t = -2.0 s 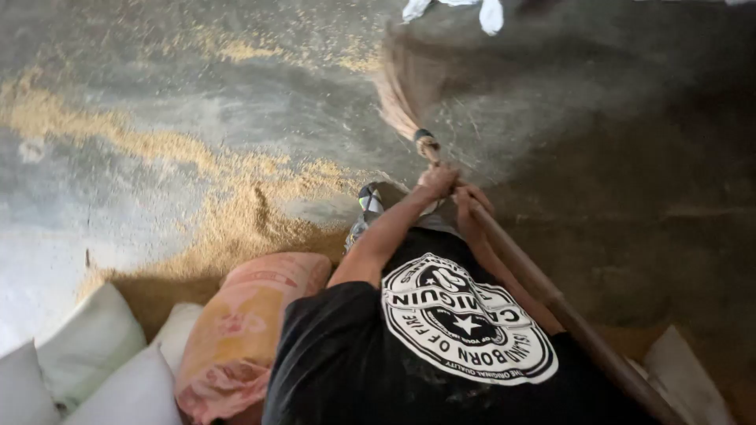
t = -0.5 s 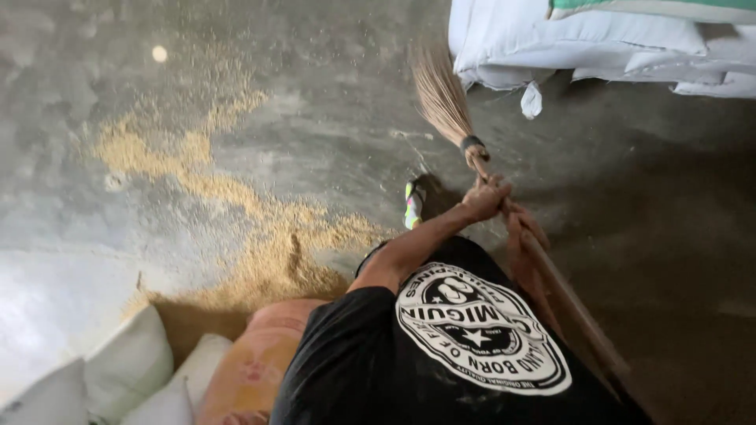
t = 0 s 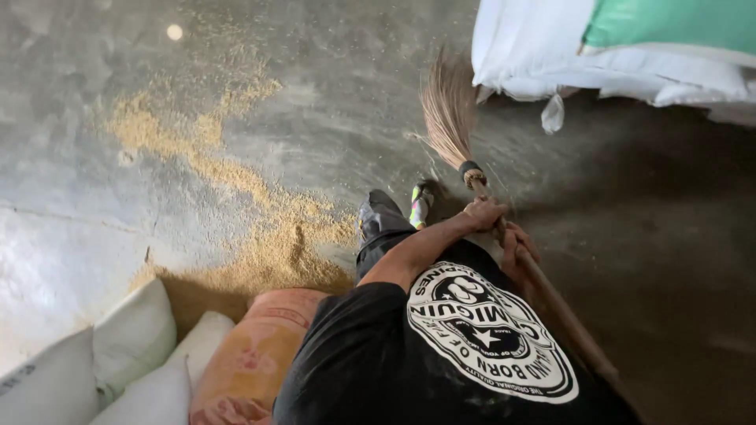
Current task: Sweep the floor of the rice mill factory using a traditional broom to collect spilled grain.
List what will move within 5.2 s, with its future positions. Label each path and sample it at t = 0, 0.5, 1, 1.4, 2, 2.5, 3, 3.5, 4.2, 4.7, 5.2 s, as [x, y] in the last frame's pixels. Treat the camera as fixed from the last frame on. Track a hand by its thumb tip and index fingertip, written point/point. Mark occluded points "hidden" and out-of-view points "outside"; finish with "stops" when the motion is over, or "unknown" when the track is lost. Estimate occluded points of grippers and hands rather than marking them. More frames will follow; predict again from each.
stick broom with bamboo handle: [501, 224] [455, 190] [296, 157] [202, 150] [313, 79] [445, 104] [430, 105] [325, 76] [82, 85] [65, 106] [125, 100]
left hand: [499, 221]/[506, 210] [450, 183]/[452, 177] [284, 156]/[282, 153] [189, 147]/[185, 153] [325, 63]/[315, 56] [459, 98]/[456, 87] [434, 114]/[442, 102] [335, 90]/[335, 73] [95, 92]/[85, 95] [99, 131]/[103, 142] [178, 135]/[190, 144]
right hand: [511, 235]/[510, 230] [451, 189]/[451, 187] [266, 145]/[260, 137] [177, 155]/[169, 149] [284, 85]/[284, 80] [435, 108]/[438, 106] [415, 98]/[415, 95] [295, 52]/[295, 50] [50, 74]/[47, 77] [0, 62]/outside [45, 60]/[52, 63]

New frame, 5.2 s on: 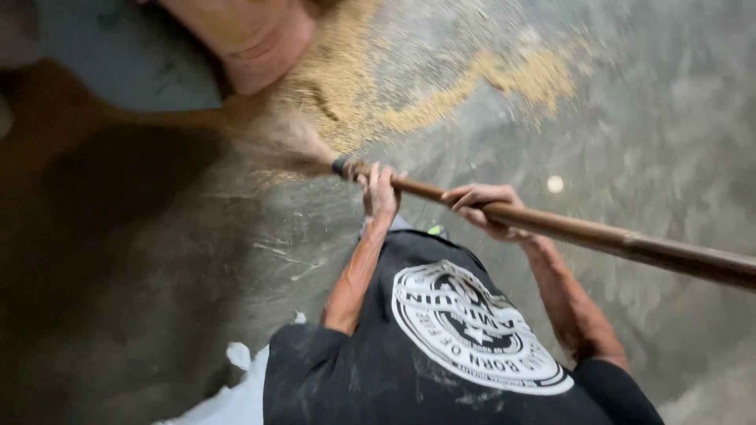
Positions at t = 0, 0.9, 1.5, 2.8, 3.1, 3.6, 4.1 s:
stick broom with bamboo handle: [431, 192] [414, 207] [488, 166] [388, 185] [400, 159] [421, 128] [416, 91]
left hand: [404, 178]/[393, 176] [400, 192]/[395, 188] [482, 136]/[491, 127] [360, 184]/[361, 179] [388, 154]/[389, 150] [409, 102]/[403, 98] [411, 43]/[406, 31]
right hand: [461, 206]/[457, 207] [424, 218]/[420, 216] [488, 187]/[487, 186] [414, 183]/[410, 181] [397, 162]/[396, 161] [409, 130]/[409, 130] [409, 108]/[410, 108]

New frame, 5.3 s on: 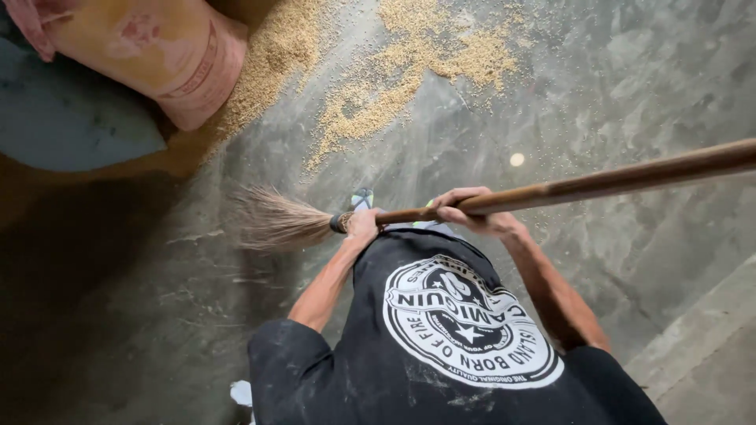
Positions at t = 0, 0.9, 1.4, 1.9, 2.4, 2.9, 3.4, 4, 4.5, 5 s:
stick broom with bamboo handle: [411, 216] [646, 204] [646, 215] [525, 180] [421, 181] [471, 71] outside [566, 7] [536, 52] [586, 1]
left hand: [379, 220]/[382, 214] [618, 178]/[644, 161] [604, 167]/[624, 155] [462, 162]/[457, 157] [378, 188]/[373, 186] [440, 79]/[444, 74] outside [532, 17]/[525, 13] [480, 90]/[484, 86] [534, 13]/[538, 13]
right hand: [442, 210]/[436, 208] [682, 235]/[680, 231] [710, 275]/[703, 276] [628, 212]/[625, 211] [470, 169]/[468, 168] [496, 55]/[497, 53] outside [640, 7]/[642, 3] [613, 4]/[608, 6] outside

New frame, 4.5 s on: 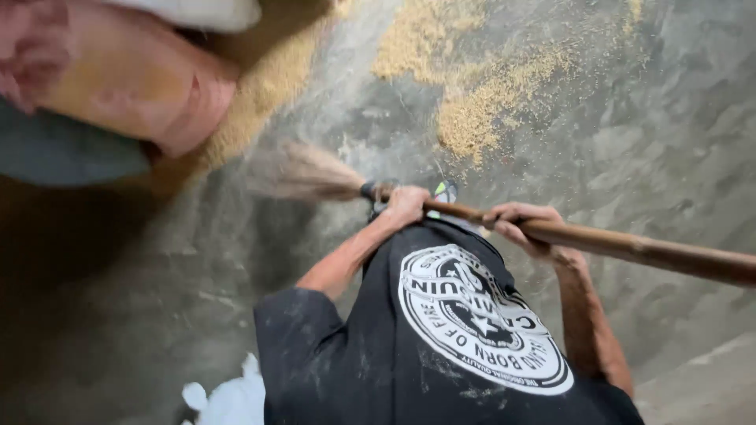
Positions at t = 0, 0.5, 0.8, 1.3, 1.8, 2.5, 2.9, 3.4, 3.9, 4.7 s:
stick broom with bamboo handle: [458, 211] [523, 160] [582, 149] [502, 170] [386, 154] [355, 188] [396, 268] [386, 300] [310, 253] [232, 241]
left hand: [422, 209]/[427, 205] [495, 132]/[499, 132] [549, 109]/[555, 101] [472, 146]/[475, 139] [362, 143]/[365, 137] [337, 147]/[331, 139] [389, 220]/[380, 211] [382, 258]/[388, 250] [305, 220]/[314, 216] [248, 194]/[241, 188]
right hand: [499, 227]/[495, 226] [544, 180]/[545, 180] [614, 180]/[609, 181] [536, 194]/[533, 191] [402, 166]/[399, 164] [371, 229]/[370, 231] [412, 334]/[410, 333] [377, 357]/[377, 355] [292, 297]/[293, 295] [206, 300]/[209, 300]

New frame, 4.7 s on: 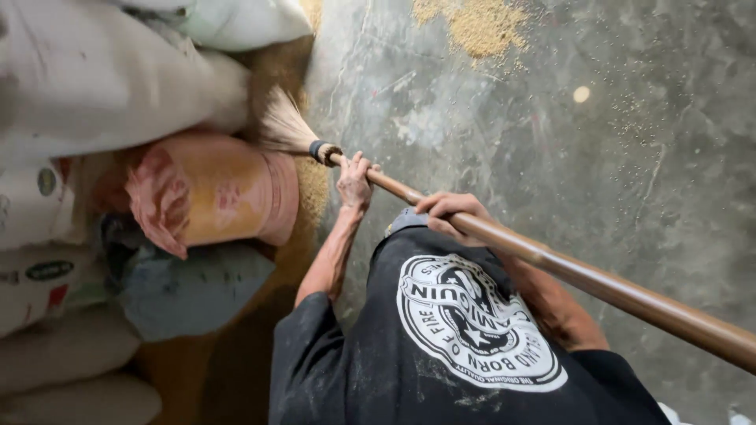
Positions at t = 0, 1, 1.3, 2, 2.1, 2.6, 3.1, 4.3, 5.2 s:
stick broom with bamboo handle: [402, 190] [447, 254] [384, 211] [331, 200] [339, 229] [381, 367] [326, 393] [352, 34] [339, 217]
left hand: [377, 166]/[369, 165] [435, 216]/[436, 210] [389, 192]/[390, 189] [321, 173]/[329, 167] [335, 196]/[344, 193] [388, 327]/[399, 327] [340, 368]/[346, 368] outside [379, 207]/[383, 207]
right hand: [431, 222]/[433, 222] [440, 319]/[440, 316] [364, 244]/[364, 240] [327, 247]/[327, 247] [325, 296]/[328, 298] outside unknown

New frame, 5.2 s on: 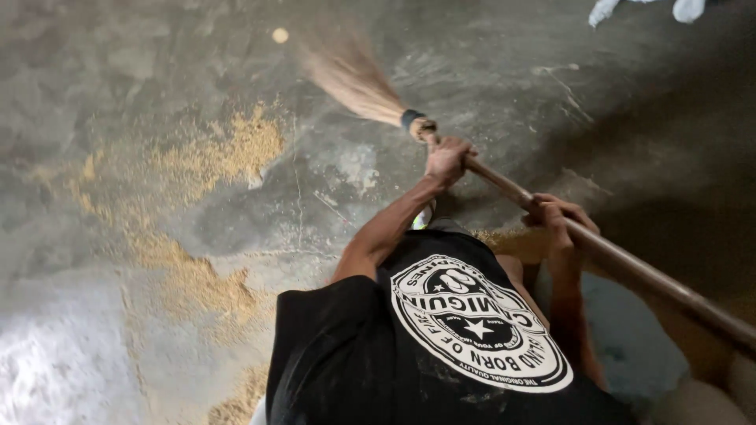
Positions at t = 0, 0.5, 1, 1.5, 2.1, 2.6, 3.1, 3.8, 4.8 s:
stick broom with bamboo handle: [502, 183] [556, 214] [474, 205] [316, 215] [325, 203] [422, 172] [482, 166] [380, 152] [170, 147]
left hand: [468, 157]/[467, 153] [533, 190]/[542, 180] [454, 196]/[458, 185] [298, 218]/[297, 216] [304, 199]/[303, 197] [406, 154]/[406, 148] [478, 159]/[483, 149] [381, 158]/[383, 146] [174, 153]/[164, 148]
right hand: [552, 206]/[546, 203] [596, 242]/[588, 236] [495, 209]/[490, 206] [326, 211]/[320, 210] [343, 202]/[337, 199] [441, 198]/[438, 192] [496, 174]/[491, 171] [376, 146]/[374, 143] [150, 141]/[147, 141]

